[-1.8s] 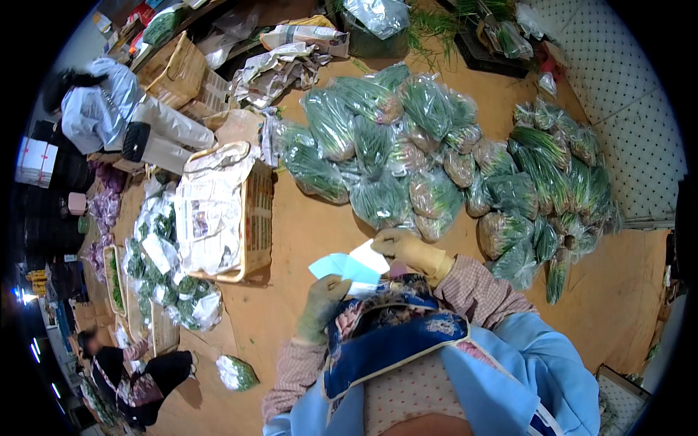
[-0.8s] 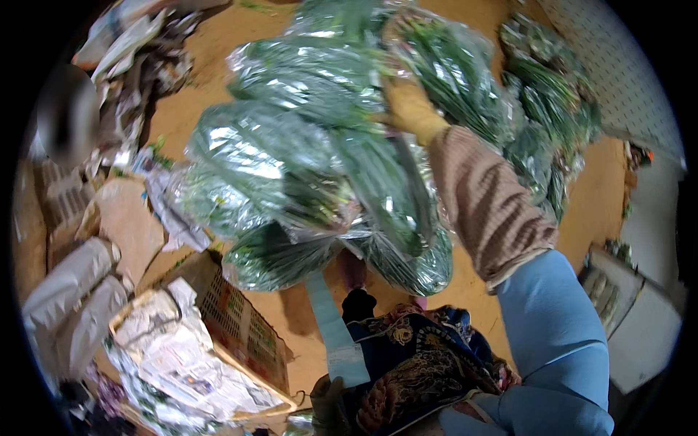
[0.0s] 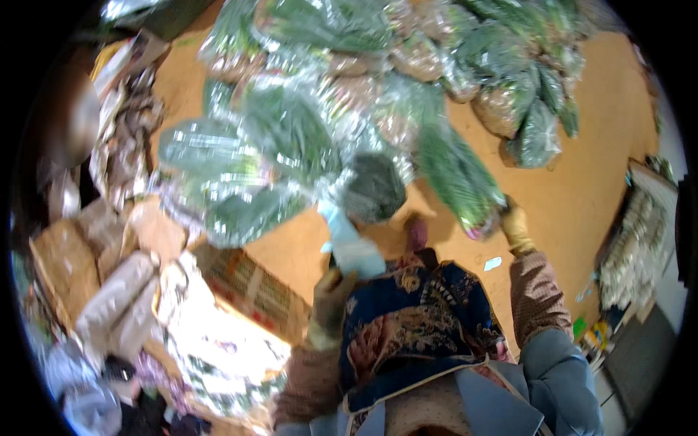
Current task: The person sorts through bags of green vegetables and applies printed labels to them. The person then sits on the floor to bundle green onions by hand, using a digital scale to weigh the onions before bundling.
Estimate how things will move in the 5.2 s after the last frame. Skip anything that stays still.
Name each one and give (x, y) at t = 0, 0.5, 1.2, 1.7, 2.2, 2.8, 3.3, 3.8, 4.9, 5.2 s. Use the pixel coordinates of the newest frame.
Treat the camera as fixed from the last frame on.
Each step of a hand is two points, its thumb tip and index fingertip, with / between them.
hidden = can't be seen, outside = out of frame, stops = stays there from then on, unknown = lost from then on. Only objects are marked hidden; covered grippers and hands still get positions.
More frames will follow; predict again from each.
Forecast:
strip of printed labels on blue backing: (349, 245) (398, 251) (323, 268) (296, 267) (304, 268) (416, 257) (424, 275) (327, 278) (331, 264) (407, 260)
clear bag of green onions: (460, 179) (505, 222) stops
clear bag of green onions: (292, 131) (292, 131) (292, 131) (306, 130) (301, 140) (506, 204) (530, 194) stops
clear bag of green onions: (213, 153) (213, 153) (213, 153) (213, 153) (213, 153) (213, 153) (213, 153) (213, 153) (365, 196) (474, 242)
white printed label: hidden hidden (259, 116) (245, 105) (257, 96) hidden hidden hidden hidden hidden
left hand: (351, 274)/(356, 269) (410, 276)/(412, 274) (318, 299)/(321, 293) (304, 305)/(308, 305) (311, 305)/(315, 303) (415, 276)/(415, 258) (415, 290)/(417, 268) (325, 316)/(323, 293) (333, 296)/(337, 285) (411, 279)/(411, 268)
right hand: (497, 204)/(499, 195) (461, 248)/(456, 233) (262, 103)/(272, 101) (262, 134)/(250, 116) (287, 92)/(301, 83) (557, 199)/(554, 192) (429, 282)/(423, 262) (301, 159)/(307, 154) (414, 242)/(424, 215) (500, 277)/(511, 253)

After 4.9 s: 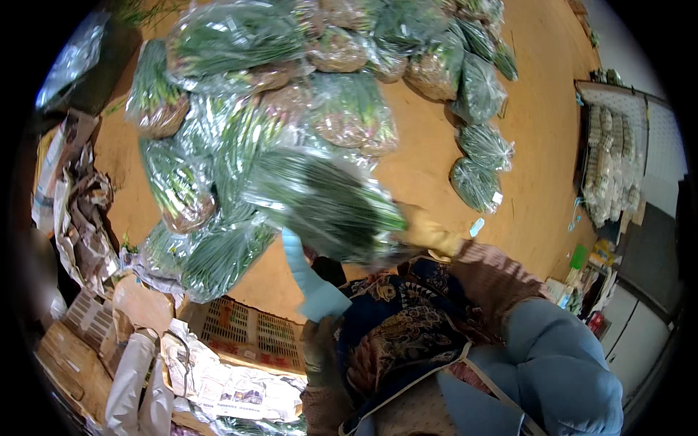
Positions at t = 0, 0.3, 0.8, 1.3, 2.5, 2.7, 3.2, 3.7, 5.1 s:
strip of printed labels on blue backing: (313, 286) (389, 257) (461, 247) (431, 258) (476, 270) (471, 269) (469, 271) (476, 268) (466, 266)
clear bag of green onions: (325, 205) (448, 214) (462, 212) stops
left hand: (327, 317)/(327, 305) (399, 275)/(396, 263) (461, 277)/(461, 268) (388, 230)/(384, 222) (466, 301)/(459, 279) (469, 299)/(459, 278) (465, 291)/(455, 274) (467, 312)/(455, 286) (457, 286)/(456, 274)
right hand: (391, 235)/(392, 205) (490, 239)/(493, 212) (477, 259)/(462, 252) (465, 292)/(448, 274) (497, 246)/(476, 238) (485, 256)/(462, 246) (485, 275)/(466, 263) (487, 250)/(463, 235) (477, 267)/(457, 251)

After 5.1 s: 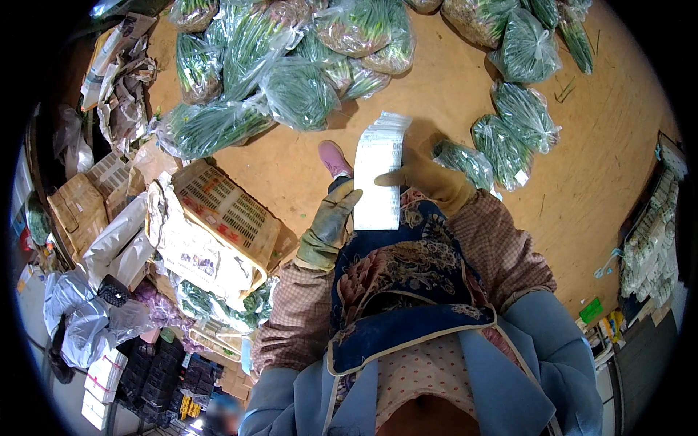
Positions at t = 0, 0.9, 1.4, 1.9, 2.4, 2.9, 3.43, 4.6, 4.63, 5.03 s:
strip of printed labels on blue backing: (378, 174) (377, 178) (378, 191) (377, 189) (375, 176) (357, 190) (328, 170) (352, 133) (357, 134) (429, 143)
clear bag of green onions with roots: (356, 27) (356, 27) (356, 27) (356, 27) (356, 27) (356, 27) (356, 27) (361, 42) (367, 44) (490, 138)
white printed label: hidden hidden hidden hidden hidden hidden (337, 89) (392, 41) (404, 44) (463, 82)
left hand: (360, 194)/(372, 185) (341, 199)/(367, 194) (336, 200)/(368, 206) (340, 206)/(366, 205) (363, 207)/(370, 192) (357, 208)/(362, 199) (310, 196)/(317, 185) (341, 165)/(344, 159) (346, 165)/(349, 159) (415, 153)/(416, 148)
right hand: (382, 175)/(371, 151) (382, 178)/(374, 158) (388, 156)/(381, 142) (389, 160)/(380, 147) (382, 178)/(370, 154) (369, 208)/(368, 191) (369, 84)/(371, 87) (390, 50)/(402, 48) (406, 57)/(416, 53) (522, 164)/(524, 156)

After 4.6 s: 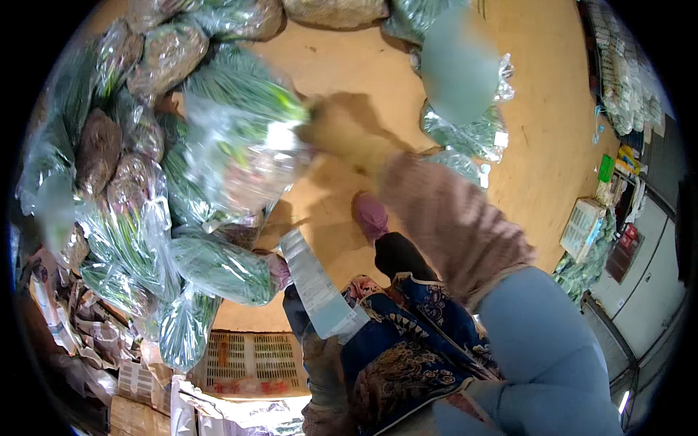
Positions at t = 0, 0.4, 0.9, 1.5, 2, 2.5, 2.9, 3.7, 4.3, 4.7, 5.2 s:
strip of printed labels on blue backing: (318, 287) (411, 255) (431, 230) (337, 223) (329, 229) (314, 234) (355, 237) (373, 277) (326, 303) (351, 296) (348, 270)
clear bag of green onions with roots: (242, 133) (455, 134) (447, 143) stops
knotted clear bag of green onions: (271, 116) (271, 116) (271, 116) (271, 116) (271, 116) (258, 108) (454, 106) (470, 87) stops
small clear bag of green onions: (273, 174) (273, 174) (273, 174) (273, 174) (273, 174) (273, 174) (273, 174) (273, 174) (273, 174) (273, 174) (275, 155)
white printed label: (281, 135) (413, 140) (542, 169) hidden hidden hidden hidden hidden hidden hidden hidden
white printed label: hidden hidden hidden hidden hidden hidden hidden hidden (248, 191) (251, 120) hidden
left hand: (336, 338)/(333, 327) (403, 287)/(401, 278) (432, 271)/(425, 254) (353, 269)/(350, 253) (336, 278)/(340, 267) (313, 277)/(318, 268) (351, 264)/(353, 243) (383, 321)/(384, 300) (340, 363)/(345, 349) (369, 342)/(378, 332) (367, 336)/(375, 329)
right hand: (298, 132)/(307, 109) (518, 164)/(513, 148) (449, 219)/(439, 178) (339, 217)/(337, 215) (317, 88)/(325, 91) (295, 117)/(311, 104) (497, 135)/(494, 118) (404, 295)/(391, 276) (245, 180)/(251, 179) (252, 135)/(257, 123) (299, 185)/(280, 173)

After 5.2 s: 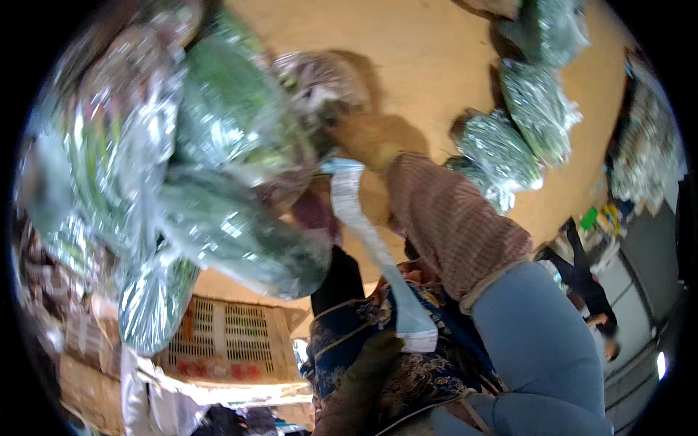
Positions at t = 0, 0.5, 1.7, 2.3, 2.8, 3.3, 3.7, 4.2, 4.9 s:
strip of printed labels on blue backing: (384, 262) (415, 282) (487, 249) (395, 290) (368, 292) (364, 293) (355, 297) (485, 373) hidden
small clear bag of green onions: (321, 98) (411, 160) (530, 198) stops
knotted clear bag of green onions: (232, 111) (232, 111) (232, 111) (232, 111) (232, 111) (249, 137) (238, 144) (566, 216) (660, 308)
white printed label: hidden hidden hidden hidden (291, 159) (301, 137) (287, 178) hidden hidden
left hand: (401, 342)/(406, 333) (417, 330)/(419, 316) (475, 294)/(475, 276) (375, 320)/(392, 310) (372, 339)/(379, 333) (371, 342)/(378, 338) (362, 350)/(363, 345) (466, 408)/(469, 401) unknown
right hand: (340, 144)/(319, 123) (488, 198)/(481, 186) (500, 297)/(491, 293) (419, 357)/(406, 358) (296, 154)/(298, 138) (296, 125)/(313, 114) (300, 161)/(316, 144) (553, 263)/(557, 247) unknown

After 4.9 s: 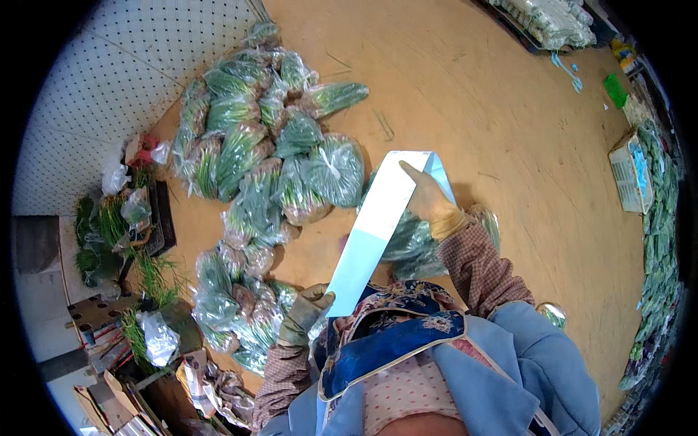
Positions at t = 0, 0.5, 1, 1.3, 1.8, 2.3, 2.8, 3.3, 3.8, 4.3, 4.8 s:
strip of printed labels on blue backing: (376, 223) (333, 127) (356, 49) outside outside outside outside outside (328, 54) (339, 38) (334, 44)
white printed label: hidden hidden hidden hidden hidden hidden outside outside (313, 4) (298, 39) hidden
left hand: (334, 294)/(339, 292) (292, 138)/(290, 120) (334, 71)/(336, 68) (366, 14)/(366, 15) outside outside outside outside (348, 41)/(347, 46) (343, 27)/(345, 35) (341, 16)/(344, 22)
right hand: (404, 171)/(391, 165) (342, 119)/(338, 108) (370, 23)/(363, 28) outside outside outside outside outside (310, 1)/(312, 3) (298, 37)/(299, 38) (283, 40)/(285, 39)

